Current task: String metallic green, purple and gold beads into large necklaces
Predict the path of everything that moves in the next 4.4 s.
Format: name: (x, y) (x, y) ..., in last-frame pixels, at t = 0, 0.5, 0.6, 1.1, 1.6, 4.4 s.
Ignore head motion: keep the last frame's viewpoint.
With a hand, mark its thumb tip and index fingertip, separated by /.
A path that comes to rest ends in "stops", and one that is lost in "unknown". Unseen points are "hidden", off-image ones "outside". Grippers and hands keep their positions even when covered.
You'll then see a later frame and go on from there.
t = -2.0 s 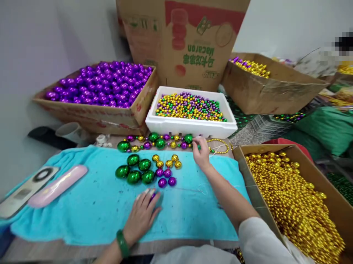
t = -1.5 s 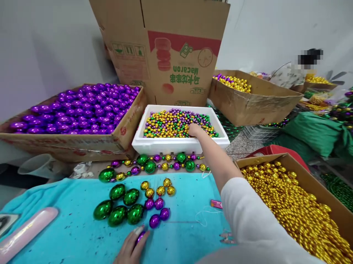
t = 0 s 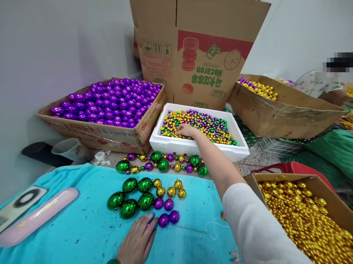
handful of small gold beads: hidden hidden hidden (187, 131) hidden (188, 202)
right hand: (176, 135)/(178, 132) (175, 134)/(178, 132) (177, 132)/(179, 132) (184, 124)/(183, 129) (182, 138)/(185, 137) (198, 139)/(198, 137)

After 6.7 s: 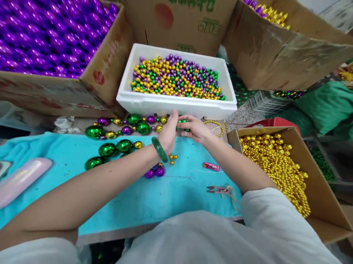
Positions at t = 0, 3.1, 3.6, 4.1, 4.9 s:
handful of small green beads: (184, 125) (178, 154) stops
handful of small purple beads: hidden hidden (171, 71) (172, 109) (172, 171)
right hand: (177, 126)/(178, 119) (167, 79)/(163, 74) (166, 61)/(166, 68) (177, 86)/(179, 86) (177, 169)/(175, 160)

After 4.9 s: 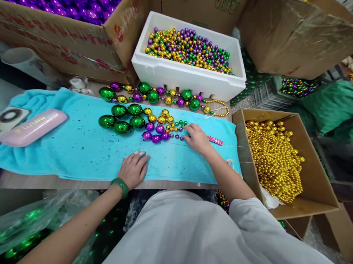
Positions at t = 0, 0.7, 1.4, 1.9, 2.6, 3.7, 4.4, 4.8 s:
long beading needle with thread: hidden (191, 148) (205, 154) (199, 156) (196, 148) (200, 146) (194, 152) (192, 150)
small green bead: hidden hidden (185, 127) (170, 128) (193, 144) (202, 149) (199, 155) (199, 154)
medium purple bead: (165, 136) hidden hidden hidden hidden hidden (168, 132) (176, 138)
left hand: (146, 164)/(149, 158) (179, 124)/(179, 124) (186, 125)/(187, 124) (168, 126)/(173, 125) (189, 142)/(189, 140) (163, 138)/(167, 130) (172, 137)/(170, 126) (182, 146)/(179, 131)
right hand: (183, 136)/(181, 129) (205, 150)/(202, 151) (210, 158)/(206, 158) (204, 159)/(201, 161) (203, 156)/(200, 157) (206, 153)/(203, 155) (204, 158)/(201, 160) (204, 157)/(202, 159)

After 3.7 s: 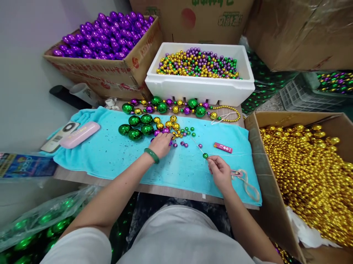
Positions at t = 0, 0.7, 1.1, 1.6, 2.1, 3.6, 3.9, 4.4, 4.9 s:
long beading needle with thread: (202, 152) (196, 158) (194, 156) (196, 154) (206, 151) (206, 152) (201, 152) (198, 154) (185, 151)
medium purple bead: hidden (168, 137) (174, 142) (178, 142) (203, 147) (203, 149) (198, 150) (193, 151) (193, 165)
small gold bead: hidden hidden hidden hidden hidden (180, 128) (176, 129) (181, 138) (192, 158)
left hand: (169, 145)/(173, 137) (172, 142)/(171, 132) (181, 151)/(179, 136) (187, 151)/(183, 137) (183, 130)/(186, 130) (179, 130)/(180, 128) (175, 130)/(177, 126) (181, 139)/(180, 135) (177, 141)/(175, 142)
right hand: (209, 160)/(207, 162) (206, 165)/(204, 168) (206, 164)/(205, 167) (208, 162)/(207, 164) (212, 158)/(211, 159) (214, 158)/(212, 160) (209, 159)/(208, 161) (204, 161)/(204, 161) (191, 160)/(192, 155)

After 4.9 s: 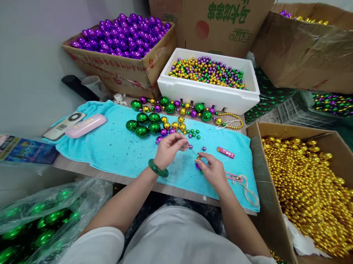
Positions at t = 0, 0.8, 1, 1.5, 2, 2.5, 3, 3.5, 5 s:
long beading needle with thread: (193, 151) (181, 149) (180, 152) (181, 152) (183, 155) (181, 160) (181, 163) (181, 158) (185, 149)
small gold bead: (198, 158) hidden hidden hidden hidden hidden (190, 165) (191, 164) hidden
large green oval bead: (142, 131) (142, 131) (142, 131) (142, 130) (145, 135) (139, 135) (143, 136) (161, 144) (188, 162)
left hand: (188, 140)/(186, 141) (171, 133)/(169, 135) (164, 136)/(163, 137) (149, 132)/(148, 126) (147, 137)/(144, 130) (131, 129)/(139, 132) (134, 130)/(146, 132) (154, 146)/(160, 134) (180, 137)/(182, 140)
right hand: (197, 160)/(197, 156) (188, 154)/(189, 154) (187, 158)/(187, 157) (185, 158)/(186, 160) (187, 161)/(188, 164) (187, 166)/(188, 170) (188, 169)/(188, 173) (190, 167)/(190, 168) (188, 155)/(187, 153)

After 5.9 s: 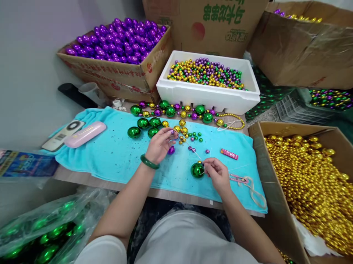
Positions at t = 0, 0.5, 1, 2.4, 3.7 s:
long beading needle with thread: (198, 157) (197, 158) (196, 159) (203, 149) (197, 160)
small purple bead: (172, 133) (167, 131) (166, 132) (206, 154) (200, 163)
medium gold bead: (178, 129) (178, 129) (178, 129) hidden (164, 132)
left hand: (172, 133)/(172, 130) (166, 133)/(167, 129) (164, 133)/(166, 129) (187, 133)/(188, 131) (167, 134)/(163, 127)

